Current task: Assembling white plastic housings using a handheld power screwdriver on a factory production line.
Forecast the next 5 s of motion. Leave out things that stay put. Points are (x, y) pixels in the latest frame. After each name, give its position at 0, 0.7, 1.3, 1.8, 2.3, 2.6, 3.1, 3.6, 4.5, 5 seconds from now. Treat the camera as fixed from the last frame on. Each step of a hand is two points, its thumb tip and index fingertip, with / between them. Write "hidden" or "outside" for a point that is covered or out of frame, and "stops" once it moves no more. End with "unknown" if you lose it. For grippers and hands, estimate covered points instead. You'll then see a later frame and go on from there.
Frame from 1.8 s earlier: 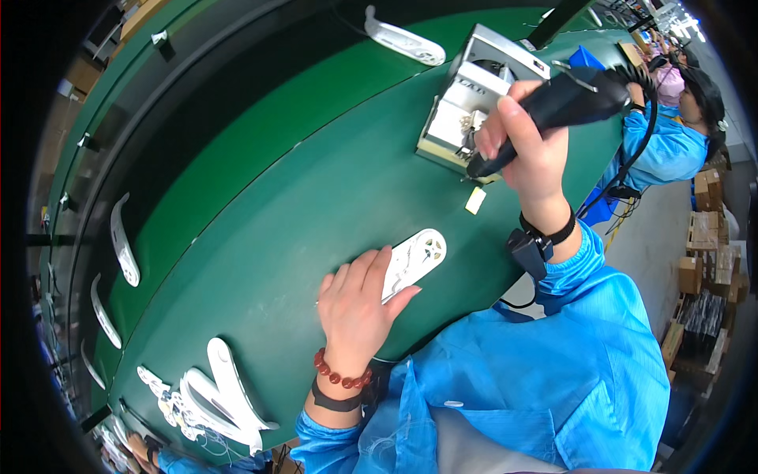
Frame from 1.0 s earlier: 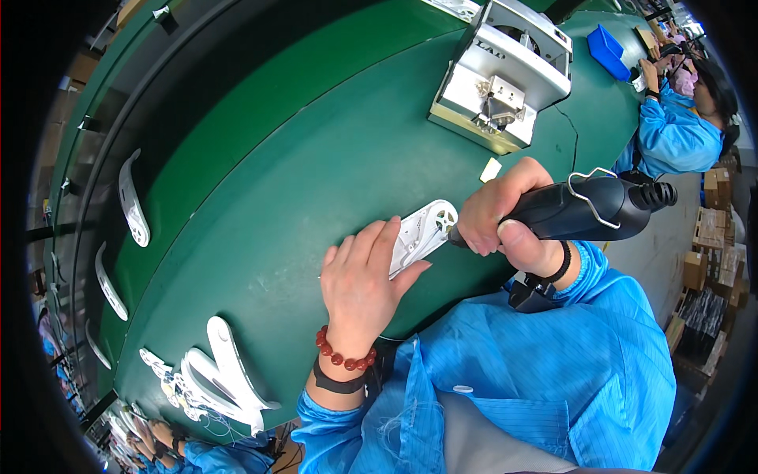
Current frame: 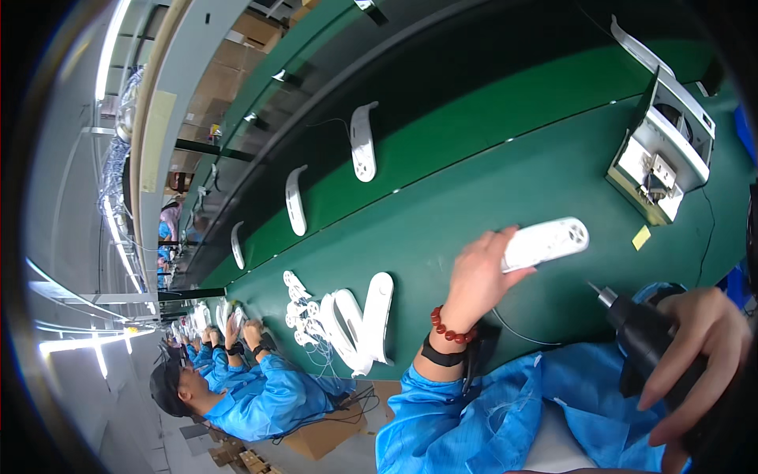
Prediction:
black power screwdriver: (669, 361) (697, 339) (695, 359) (703, 381) hidden hidden hidden (744, 209) (733, 187) (723, 167)
white plastic housing with wire: (533, 246) (532, 68) (575, 74) stops
white plastic housing with wire: (362, 143) (362, 143) (391, 138) (484, 296) (534, 285) (555, 287) (552, 290) (557, 288) (559, 292) (563, 293)
left hand: (528, 271)/(514, 227) (483, 115)/(459, 86) (370, 180)/(353, 174) (474, 296)/(462, 283) (535, 302)/(543, 256) (565, 306)/(569, 264) (560, 310)/(560, 268) (558, 314)/(559, 268) (558, 319)/(561, 273) (562, 327)/(561, 275)

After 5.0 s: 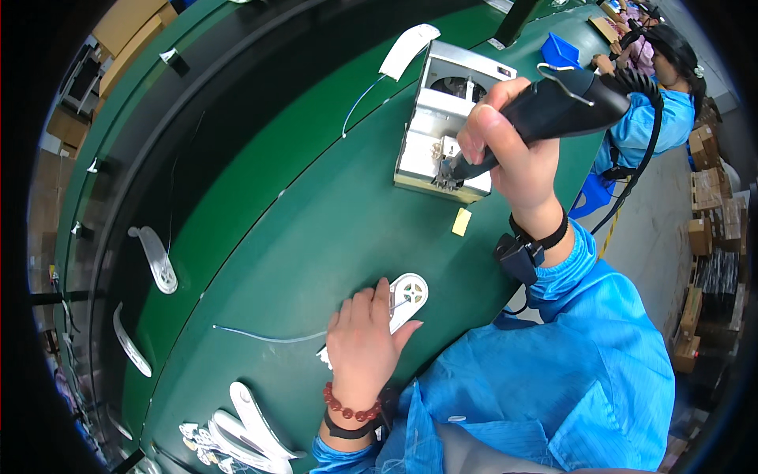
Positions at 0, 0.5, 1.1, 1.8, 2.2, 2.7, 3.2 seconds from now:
black power screwdriver: (539, 116) (499, 212) (462, 198) (441, 181) (485, 153) (509, 109) (495, 108)
white plastic housing with wire: (385, 315) (387, 301) (385, 299) (382, 290) (380, 290) (394, 274) (395, 272)
left hand: (413, 324)/(384, 284) (411, 312)/(380, 280) (409, 307)/(377, 281) (405, 294)/(373, 274) (406, 298)/(372, 270) (413, 289)/(384, 258) (413, 287)/(384, 258)
right hand: (475, 114)/(488, 107) (433, 248)/(435, 217) (399, 237)/(404, 222) (383, 218)/(391, 203) (452, 170)/(445, 164) (475, 105)/(479, 101) (465, 106)/(466, 103)

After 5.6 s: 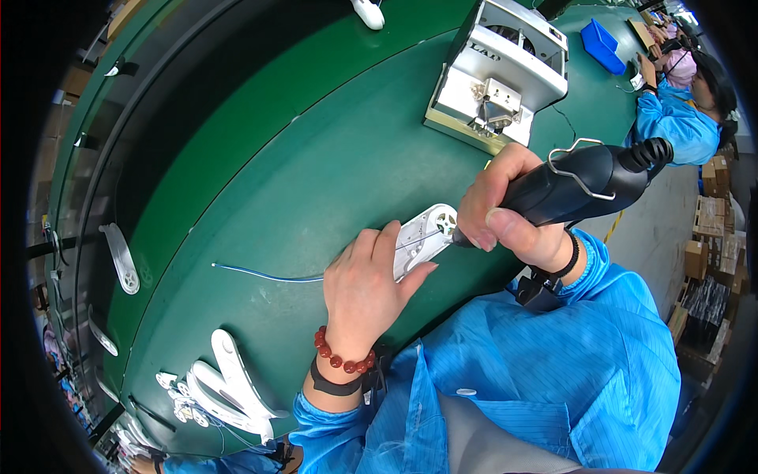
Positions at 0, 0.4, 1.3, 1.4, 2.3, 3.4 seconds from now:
black power screwdriver: (559, 192) (555, 197) (566, 275) (610, 263) (653, 119) (539, 293)
white plastic housing with wire: hidden hidden (395, 252) (399, 250) (400, 260) (385, 272)
right hand: (485, 220)/(489, 197) (475, 226)/(479, 203) (473, 293)/(490, 264) (527, 283)/(546, 240) (589, 78)/(596, 77) (425, 310)/(440, 277)

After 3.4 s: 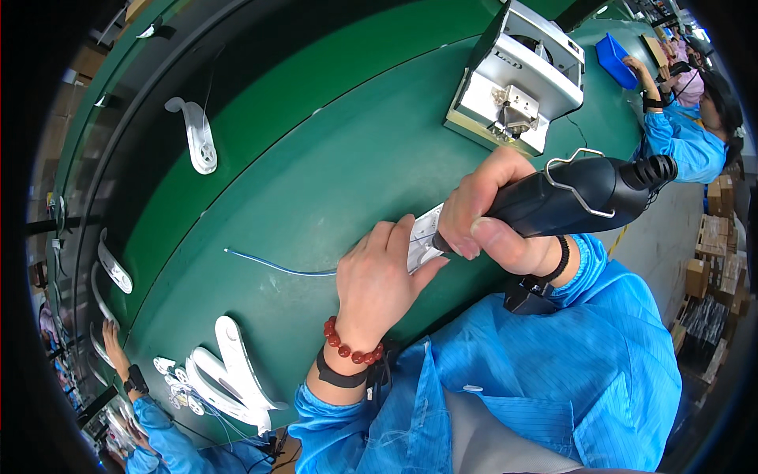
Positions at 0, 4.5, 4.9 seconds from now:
white plastic housing with wire: (409, 246) (364, 31) (364, 31)

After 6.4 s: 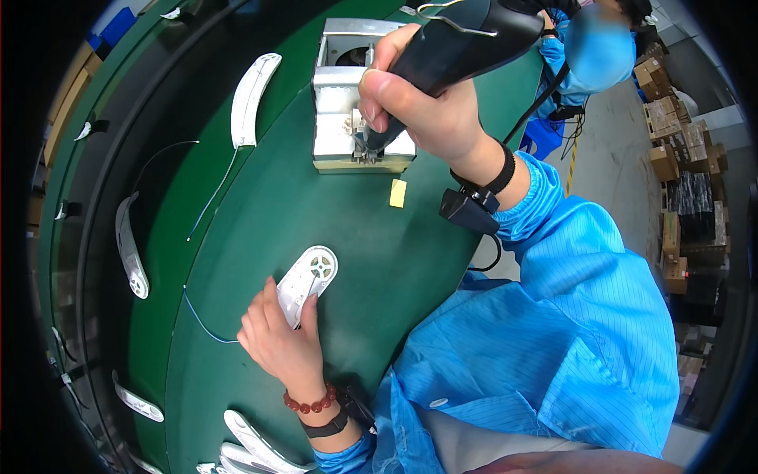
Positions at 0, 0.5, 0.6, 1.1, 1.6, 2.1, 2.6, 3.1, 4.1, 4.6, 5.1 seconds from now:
black power screwdriver: (444, 57) (418, 91) (395, 102) (354, 247) (308, 267) (294, 309) (326, 284) (284, 280) (304, 405) (298, 410) (275, 470)
white plastic housing with wire: (293, 293) (327, 310) (323, 309) (311, 326) (302, 336) (294, 348) (286, 366) (281, 374) (274, 387) (272, 390) (259, 409)
left hand: (304, 301)/(268, 281) (349, 321)/(305, 291) (344, 318)/(301, 291) (332, 331)/(290, 308) (323, 342)/(280, 321) (313, 353)/(273, 340) (304, 371)/(264, 359) (299, 380)/(259, 367) (292, 389)/(255, 380) (291, 392)/(255, 382) (299, 412)/(266, 403)
right hand: (367, 86)/(372, 71) (336, 139)/(353, 123) (322, 155)/(336, 142) (288, 302)/(289, 284) (264, 314)/(262, 301) (251, 348)/(259, 339) (267, 275)/(265, 262) (232, 288)/(241, 279) (263, 418)/(263, 407) (260, 422)/(259, 408) (261, 469)/(256, 452)

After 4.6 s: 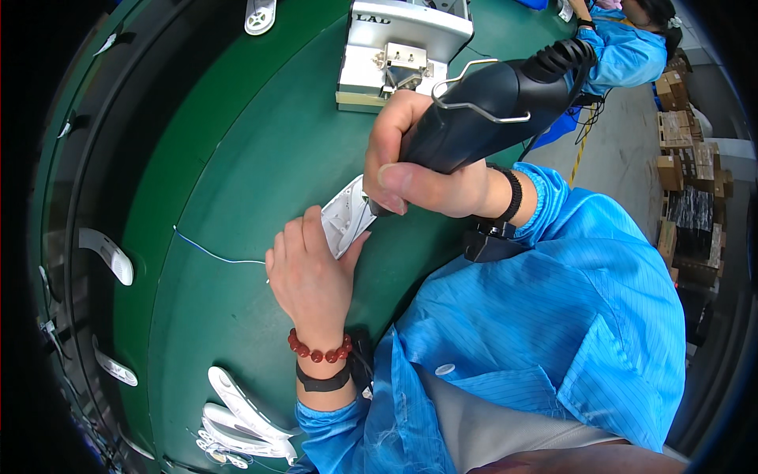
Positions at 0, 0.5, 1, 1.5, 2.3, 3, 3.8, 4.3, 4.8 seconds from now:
black power screwdriver: (474, 121) (494, 133) (483, 158) (449, 191) (414, 179) (436, 187) (374, 128) (342, 99) (332, 230)
white plastic housing with wire: (336, 225) (324, 234) (312, 247) (312, 247) (305, 259) (303, 264) (295, 269) (293, 273) (285, 285)
left hand: (355, 236)/(316, 211) (372, 249)/(340, 220) (344, 250)/(338, 249) (338, 262)/(330, 257) (327, 264)/(300, 238) (318, 274)/(286, 245) (311, 281)/(275, 254) stops
right hand: (376, 181)/(384, 156) (433, 175)/(423, 152) (396, 209)/(391, 181) (361, 247)/(360, 217) (330, 228)/(339, 209) (353, 222)/(361, 197) unknown

